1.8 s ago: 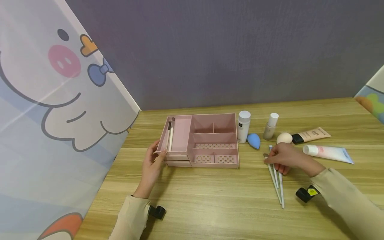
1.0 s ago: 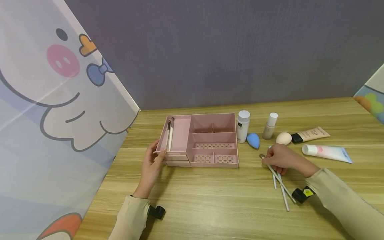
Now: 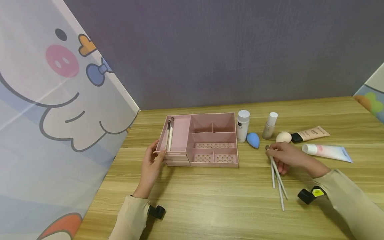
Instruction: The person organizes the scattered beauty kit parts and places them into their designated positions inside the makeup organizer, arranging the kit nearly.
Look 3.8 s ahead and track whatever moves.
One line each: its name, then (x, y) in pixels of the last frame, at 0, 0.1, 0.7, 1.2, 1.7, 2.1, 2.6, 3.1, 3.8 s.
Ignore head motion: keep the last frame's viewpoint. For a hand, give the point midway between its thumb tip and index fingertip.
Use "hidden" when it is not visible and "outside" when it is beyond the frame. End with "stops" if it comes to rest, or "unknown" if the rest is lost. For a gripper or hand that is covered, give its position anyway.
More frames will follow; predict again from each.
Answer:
white makeup brush with brown tip: (277, 173) (276, 172) (270, 168) (263, 166) (255, 167) (250, 167) (243, 166) (237, 165) (224, 162)
right hand: (272, 158) (272, 157) (271, 152) (266, 151) (259, 152) (253, 151) (245, 150) (238, 149) (223, 146)

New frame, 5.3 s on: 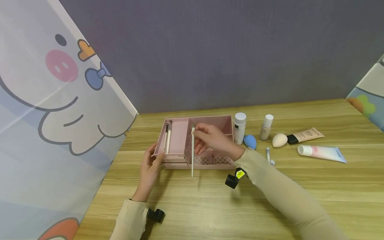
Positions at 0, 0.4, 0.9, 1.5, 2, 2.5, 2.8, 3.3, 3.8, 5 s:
white makeup brush with brown tip: (193, 151) (188, 146) (184, 139) (181, 131) (178, 130) (177, 131) (176, 134) (174, 136) stops
right hand: (192, 136) (189, 132) (187, 125) (184, 117) (179, 116) (177, 118) (176, 122) (175, 123) (175, 123) (180, 134)

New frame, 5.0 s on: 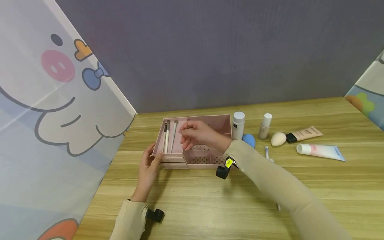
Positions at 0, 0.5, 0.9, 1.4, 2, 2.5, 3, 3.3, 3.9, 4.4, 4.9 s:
white makeup brush with small blue tip: (267, 154) (267, 154) (267, 154) (267, 154) (267, 154) (267, 154) (267, 154) (267, 154) (267, 154) (267, 154) (262, 166)
right hand: (179, 134) (188, 143) (197, 151) (207, 160) (223, 167) (235, 172) (250, 170) (257, 169) (267, 165) (270, 162) (263, 161)

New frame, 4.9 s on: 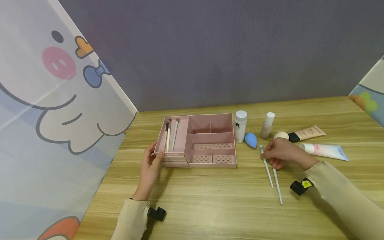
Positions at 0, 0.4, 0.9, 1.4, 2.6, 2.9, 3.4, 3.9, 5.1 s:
white makeup brush with small blue tip: (266, 167) (262, 168) (264, 170) (266, 169) (261, 167) (258, 165) (250, 162) (237, 159) (209, 150)
right hand: (266, 160) (261, 164) (260, 165) (262, 164) (258, 156) (255, 155) (246, 153) (233, 150) (203, 142)

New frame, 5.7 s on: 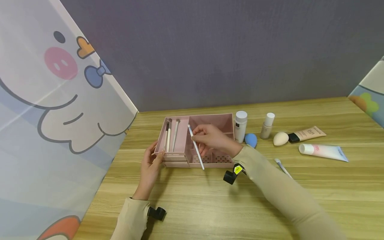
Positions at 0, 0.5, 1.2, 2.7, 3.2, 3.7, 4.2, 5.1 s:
white makeup brush with small blue tip: (196, 147) (191, 143) (186, 134) (177, 136) stops
right hand: (190, 139) (186, 135) (184, 126) (178, 125) (181, 124) (185, 129) (196, 139) (223, 152)

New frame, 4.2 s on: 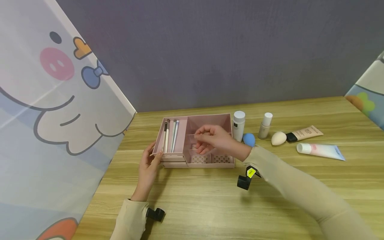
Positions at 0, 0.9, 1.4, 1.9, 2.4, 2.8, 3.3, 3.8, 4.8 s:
right hand: (195, 139) (221, 152) (238, 156) (252, 158) (268, 160) (280, 162) (286, 171) (286, 174) (287, 171)

